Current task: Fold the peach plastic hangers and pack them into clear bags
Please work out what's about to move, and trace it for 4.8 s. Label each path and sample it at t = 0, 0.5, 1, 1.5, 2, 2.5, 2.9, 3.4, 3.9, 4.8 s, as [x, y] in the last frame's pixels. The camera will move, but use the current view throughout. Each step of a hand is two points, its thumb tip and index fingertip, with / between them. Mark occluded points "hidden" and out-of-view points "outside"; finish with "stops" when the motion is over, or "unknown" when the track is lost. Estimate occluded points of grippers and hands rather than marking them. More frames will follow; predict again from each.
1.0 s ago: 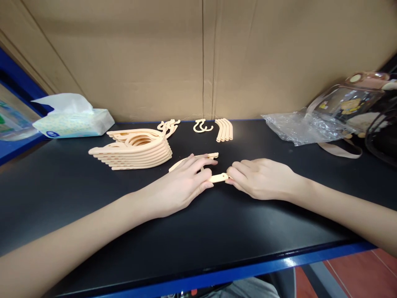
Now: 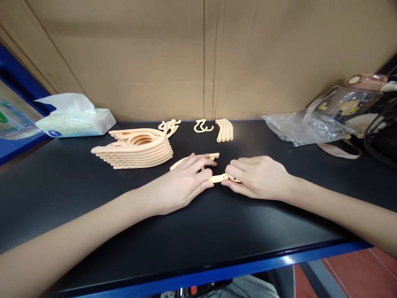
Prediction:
peach folding hanger: [208, 170] [209, 170] [203, 179] [205, 177] [204, 183] [205, 181] [209, 175] [207, 172] [217, 175] [216, 179]
left hand: [212, 185]/[209, 188] [211, 184]/[209, 188] [203, 169]/[210, 168] [199, 168]/[210, 159] [202, 167]/[206, 150] [202, 165]/[206, 153] [204, 167]/[210, 157] [191, 166]/[213, 159] [199, 169]/[214, 154] [217, 204]/[218, 159]
right hand: [223, 181]/[235, 178] [224, 180]/[236, 180] [239, 190]/[238, 194] [238, 191]/[232, 200] [232, 228]/[234, 209] [233, 217]/[227, 210] [238, 192]/[213, 186] [231, 168]/[223, 166] [227, 173]/[223, 164] [225, 174]/[229, 170]

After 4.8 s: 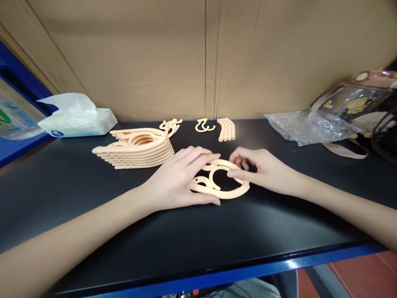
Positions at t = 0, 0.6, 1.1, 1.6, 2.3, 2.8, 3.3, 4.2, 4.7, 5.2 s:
peach folding hanger: [218, 180] [218, 172] [218, 172] [196, 135] [133, 136] stops
left hand: [220, 205]/[220, 159] [220, 197]/[216, 154] [218, 194]/[218, 154] [195, 153]/[195, 117] [130, 146]/[135, 124] [130, 146]/[137, 126] unknown
right hand: [227, 175]/[231, 170] [228, 168]/[235, 177] [228, 171]/[233, 176] [234, 161]/[231, 159] [234, 174]/[224, 164] stops

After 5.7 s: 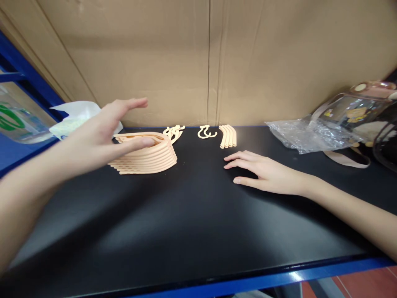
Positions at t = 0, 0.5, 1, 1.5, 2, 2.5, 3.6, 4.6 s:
curved peach hanger arm: [235, 135] [235, 135] [235, 135] [235, 135] [246, 138] [254, 135] [223, 175] [220, 172]
curved peach hanger arm: [231, 135] [231, 135] [231, 135] [231, 135] [242, 140] [251, 136] [223, 170] [219, 162]
left hand: [153, 143]/[147, 106] [213, 178]/[209, 157] [213, 179]/[211, 159] [213, 179]/[211, 160] [213, 179]/[211, 161] [213, 179]/[211, 161] [215, 176]/[214, 164] [210, 171]/[213, 158]
right hand: [235, 183]/[226, 172] [235, 182]/[225, 171] [232, 175]/[224, 165] [234, 159]/[229, 144] [247, 149]/[256, 150] [261, 145]/[267, 148] [235, 177]/[230, 167] [235, 166]/[231, 162]

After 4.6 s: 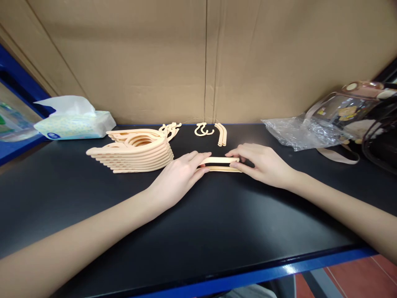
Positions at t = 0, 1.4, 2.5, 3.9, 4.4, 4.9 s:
curved peach hanger arm: [217, 160] [219, 160] [222, 164] [216, 166] [217, 168] [217, 172]
left hand: [207, 169]/[211, 155] [208, 169]/[211, 153] [206, 169]/[203, 170] [208, 172]/[209, 165] [208, 174]/[209, 170] [207, 178]/[209, 173]
right hand: [233, 163]/[229, 159] [231, 169]/[233, 166] [237, 157]/[233, 141] [233, 174]/[226, 167] [235, 177]/[229, 171] [232, 159]/[229, 156]

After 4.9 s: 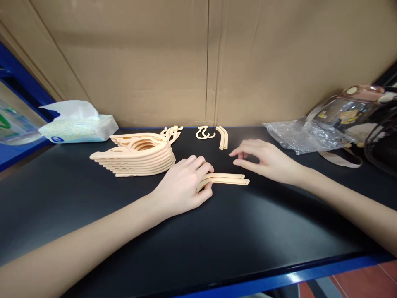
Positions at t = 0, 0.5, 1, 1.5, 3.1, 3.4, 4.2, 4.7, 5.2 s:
curved peach hanger arm: [221, 180] [221, 182] [222, 183] [226, 189] [222, 191] stops
curved peach hanger arm: [220, 175] [219, 177] [219, 179] [223, 183] [219, 185] stops
peach hanger hook: [200, 134] [199, 134] [198, 132] [229, 163] [233, 167] [234, 166] [234, 167] [234, 168] [232, 170]
wavy peach hanger extension: [167, 133] [167, 133] [167, 133] [167, 133] [167, 133] [168, 132] [177, 128] [215, 157] [209, 166]
left hand: [209, 182]/[211, 177] [212, 182]/[210, 181] [211, 183]/[208, 182] [213, 189]/[211, 186] [180, 117]/[163, 117] [177, 132]/[166, 133] [185, 127]/[183, 128] [215, 162]/[206, 166] [204, 163]/[207, 160]
right hand: [234, 163]/[231, 160] [201, 137]/[203, 139] [204, 136]/[204, 140] [235, 167]/[238, 172] [233, 167]/[237, 174] [234, 167]/[235, 173] [234, 166]/[234, 171] [232, 166]/[233, 170] [229, 170]/[223, 167]

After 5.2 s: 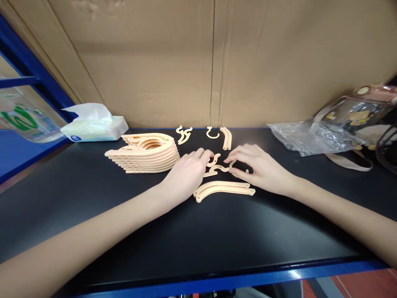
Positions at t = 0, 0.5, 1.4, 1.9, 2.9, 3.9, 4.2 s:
curved peach hanger arm: [224, 190] [224, 190] [224, 190] [224, 190] [225, 190] [232, 194] [202, 199]
peach hanger hook: [233, 169] [231, 168] [233, 168] [237, 168] [238, 157] [231, 155] [231, 156]
left hand: [207, 162]/[210, 160] [207, 165]/[206, 167] [207, 172]/[211, 168] [205, 172]/[212, 170] [215, 199]/[210, 191] [221, 182]/[215, 182] [210, 164]/[213, 180]
right hand: [230, 170]/[225, 166] [227, 171]/[218, 167] [228, 170]/[219, 164] [234, 162]/[225, 157] [234, 161]/[235, 162] [228, 166]/[228, 168] [228, 166]/[228, 169]

